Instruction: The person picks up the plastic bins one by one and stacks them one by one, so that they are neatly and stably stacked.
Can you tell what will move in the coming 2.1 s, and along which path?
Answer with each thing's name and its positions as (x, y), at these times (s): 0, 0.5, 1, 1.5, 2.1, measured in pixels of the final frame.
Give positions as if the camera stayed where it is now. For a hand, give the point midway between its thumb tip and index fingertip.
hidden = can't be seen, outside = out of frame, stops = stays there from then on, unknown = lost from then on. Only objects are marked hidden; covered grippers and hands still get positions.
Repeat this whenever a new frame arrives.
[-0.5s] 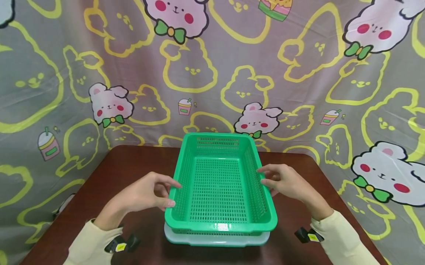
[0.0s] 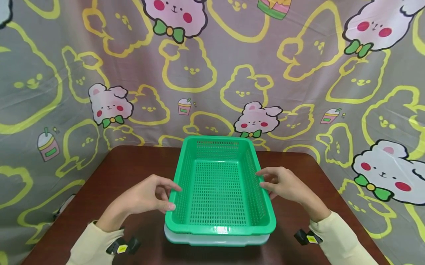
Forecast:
right hand: (257, 181) (256, 184) (254, 187) (253, 190) unknown

